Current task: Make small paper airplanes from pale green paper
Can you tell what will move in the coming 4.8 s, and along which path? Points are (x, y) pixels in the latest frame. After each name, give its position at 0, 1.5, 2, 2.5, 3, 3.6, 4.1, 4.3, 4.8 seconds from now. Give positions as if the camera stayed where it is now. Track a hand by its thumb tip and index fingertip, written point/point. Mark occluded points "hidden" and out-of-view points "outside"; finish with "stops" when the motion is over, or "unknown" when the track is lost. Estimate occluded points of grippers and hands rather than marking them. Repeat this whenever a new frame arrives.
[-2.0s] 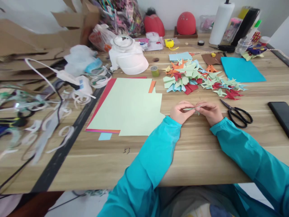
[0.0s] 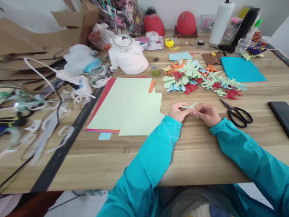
left hand: (196, 109)/(192, 106) (184, 96)/(192, 105) (196, 109)/(193, 101) (195, 109)/(192, 104) (197, 109)/(195, 106) (197, 109)/(195, 105) (198, 109)/(194, 107) (197, 109)/(194, 107) (196, 109)/(194, 107)
right hand: (193, 114)/(197, 114) (197, 106)/(198, 110) (197, 105)/(198, 106) (194, 111)/(195, 104) (195, 109)/(198, 108) (196, 109)/(197, 106) (196, 110)/(198, 107) (196, 110)/(199, 109) (198, 108)/(200, 107)

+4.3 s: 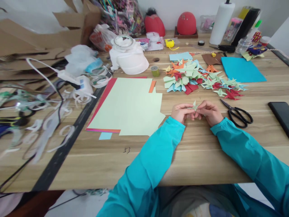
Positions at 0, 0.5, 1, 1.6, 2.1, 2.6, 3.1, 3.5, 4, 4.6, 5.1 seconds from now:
right hand: (196, 110)/(199, 109) (198, 108)/(200, 107) (199, 107)/(202, 105) (199, 107)/(201, 104) (200, 106)/(202, 104) (201, 106)/(203, 104) (200, 106)/(203, 104) (201, 106)/(203, 104) (200, 106)/(202, 104) (198, 108)/(200, 106) (199, 108)/(202, 108)

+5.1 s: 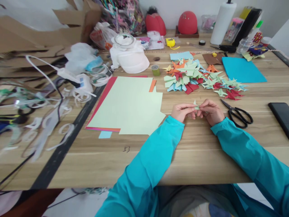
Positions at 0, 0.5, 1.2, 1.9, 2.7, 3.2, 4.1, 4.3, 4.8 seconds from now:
left hand: (198, 109)/(197, 106) (194, 103)/(195, 103) (200, 109)/(197, 110) (199, 107)/(196, 107) (199, 110)/(196, 111) (197, 105)/(194, 111) (197, 106)/(194, 111) (195, 103)/(193, 109) (195, 106)/(192, 102)
right hand: (199, 108)/(202, 108) (199, 108)/(201, 108) (199, 108)/(200, 105) (198, 107)/(198, 112) (197, 109)/(198, 114) (198, 107)/(199, 113) (196, 108)/(198, 116) (197, 106)/(198, 114) (197, 107)/(196, 115)

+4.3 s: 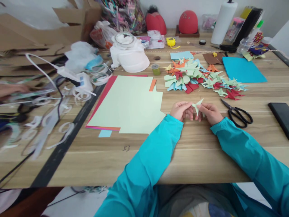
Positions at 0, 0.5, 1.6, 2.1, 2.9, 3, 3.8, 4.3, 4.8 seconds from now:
left hand: (195, 102)/(193, 109) (195, 105)/(192, 102) (194, 105)/(193, 104) (195, 105)/(192, 107) (195, 104)/(192, 107) (195, 105)/(192, 106) (197, 105)/(193, 108) stops
right hand: (197, 106)/(198, 114) (197, 106)/(196, 115) (195, 111)/(195, 114) (195, 111)/(194, 114) (195, 111)/(193, 112) (195, 110)/(194, 111) (195, 113)/(194, 111) (195, 113)/(194, 112) (196, 110)/(195, 112)

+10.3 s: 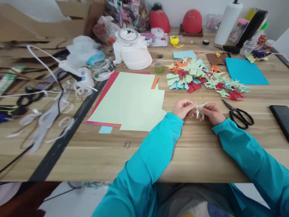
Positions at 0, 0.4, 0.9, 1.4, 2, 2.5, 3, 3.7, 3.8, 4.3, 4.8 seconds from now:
left hand: (200, 103)/(194, 108) (201, 105)/(196, 110) (200, 104)/(195, 109) (200, 104)/(196, 110) (200, 104)/(197, 110) (202, 107)/(197, 110) (198, 101)/(194, 108) (193, 97)/(189, 103) (198, 101)/(194, 105) (200, 108)/(197, 109) (198, 109)/(194, 111)

